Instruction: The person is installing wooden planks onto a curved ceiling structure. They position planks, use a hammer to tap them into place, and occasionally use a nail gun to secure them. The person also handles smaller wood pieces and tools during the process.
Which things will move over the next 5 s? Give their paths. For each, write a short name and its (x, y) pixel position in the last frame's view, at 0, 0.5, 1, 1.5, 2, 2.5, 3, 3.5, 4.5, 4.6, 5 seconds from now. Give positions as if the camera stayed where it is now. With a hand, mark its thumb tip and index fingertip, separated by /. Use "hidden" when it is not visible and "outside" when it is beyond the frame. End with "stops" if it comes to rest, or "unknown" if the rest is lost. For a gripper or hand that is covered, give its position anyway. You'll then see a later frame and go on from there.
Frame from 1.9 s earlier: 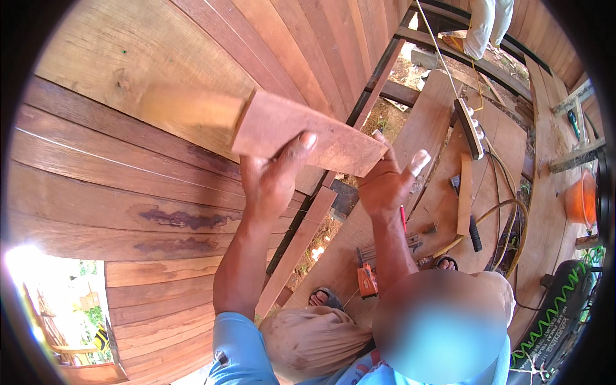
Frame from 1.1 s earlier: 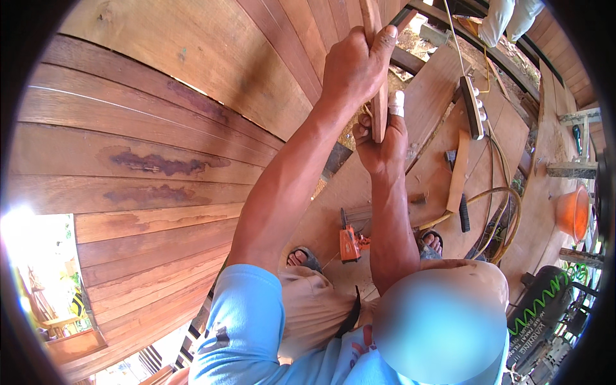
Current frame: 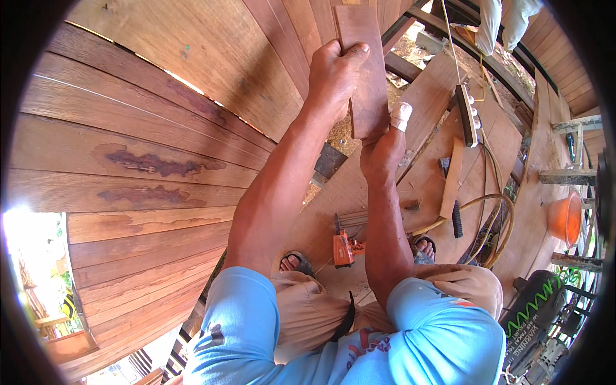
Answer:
reddish wood block with attached thin strip: (366, 67) (369, 73) (364, 57) (363, 46) (372, 51) (428, 109) (578, 140) hidden hidden hidden hidden
left hand: (367, 45)/(368, 50) (364, 47)/(366, 49) (354, 36)/(359, 37) (360, 39)/(363, 35) (376, 62)/(376, 56) (402, 126)/(405, 108) (526, 138)/(477, 90) unknown
right hand: (400, 109)/(382, 100) (411, 100)/(364, 103) (403, 102)/(369, 111) (400, 103)/(376, 110) (418, 101)/(394, 95) (473, 108)/(434, 93) unknown

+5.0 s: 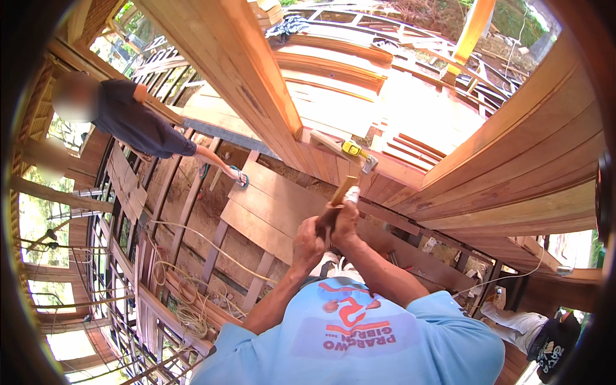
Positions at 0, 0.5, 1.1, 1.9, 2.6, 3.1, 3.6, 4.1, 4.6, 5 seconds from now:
reddish wood block with attached thin strip: (333, 207) (312, 211) (278, 210) (203, 189) (196, 198) (173, 167) (170, 111) (174, 81) (178, 69) (184, 67)
left hand: (319, 232)/(319, 220) (311, 226)/(312, 219) (275, 212)/(276, 223) (192, 184)/(204, 189) (193, 197)/(197, 208) (170, 165)/(175, 176) (167, 110)/(171, 118) (172, 80)/(175, 86) (177, 67)/(179, 73) (183, 65)/(184, 70)
right hand: (345, 199)/(335, 200) (314, 190)/(310, 196) (280, 191)/(277, 198) (244, 160)/(247, 172) (200, 112)/(204, 119) (221, 97)/(220, 100) (247, 116)/(251, 118) (230, 72)/(231, 75) (239, 70)/(240, 72) (245, 60)/(246, 62)

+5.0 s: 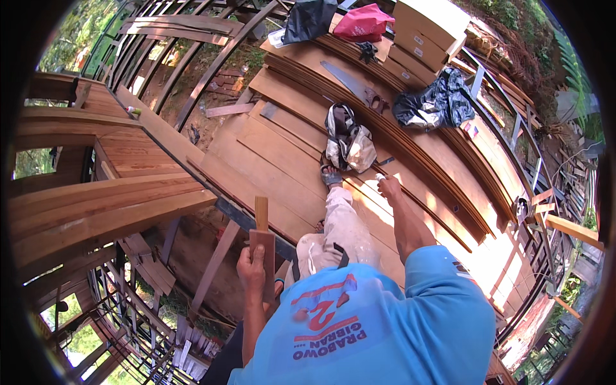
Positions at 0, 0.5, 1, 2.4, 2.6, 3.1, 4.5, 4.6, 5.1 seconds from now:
reddish wood block with attached thin strip: (262, 245) (284, 242) (297, 219) (234, 210) (249, 236) (268, 249) (267, 234) stops
hand saw with brown handle: (356, 87) (356, 87) (348, 87) (237, 143) (217, 163) (216, 208) (221, 209) (223, 209) (227, 211)
left hand: (261, 247)/(261, 253) (281, 235)/(279, 244) (298, 215)/(295, 224) (231, 208)/(238, 220) (245, 235)/(256, 242) (264, 252)/(272, 249) (266, 234)/(272, 235) stops
right hand: (381, 179)/(379, 180) (379, 116)/(381, 118) (378, 107)/(385, 109) (272, 133)/(272, 130) (235, 147)/(237, 143) (209, 195)/(205, 195) (201, 219)/(202, 216) (201, 220)/(203, 216) (206, 221)/(208, 222)

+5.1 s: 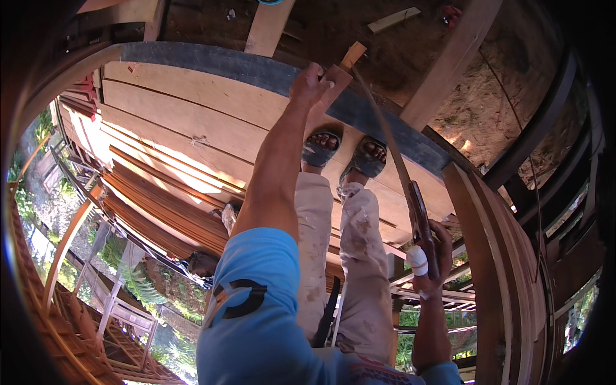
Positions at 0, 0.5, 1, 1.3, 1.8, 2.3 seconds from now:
hand saw with brown handle: (403, 173) (406, 174) (394, 136) (380, 114) stops
left hand: (331, 82)/(319, 71) (319, 92)/(306, 84) (314, 107)/(307, 105) (350, 117)/(338, 98) (346, 102)/(343, 82) (345, 101)/(343, 83)
right hand: (416, 254)/(430, 224) (418, 248)/(439, 215) (418, 197)/(429, 161) (410, 170)/(417, 139) (422, 171)/(429, 138) (427, 170)/(432, 135)

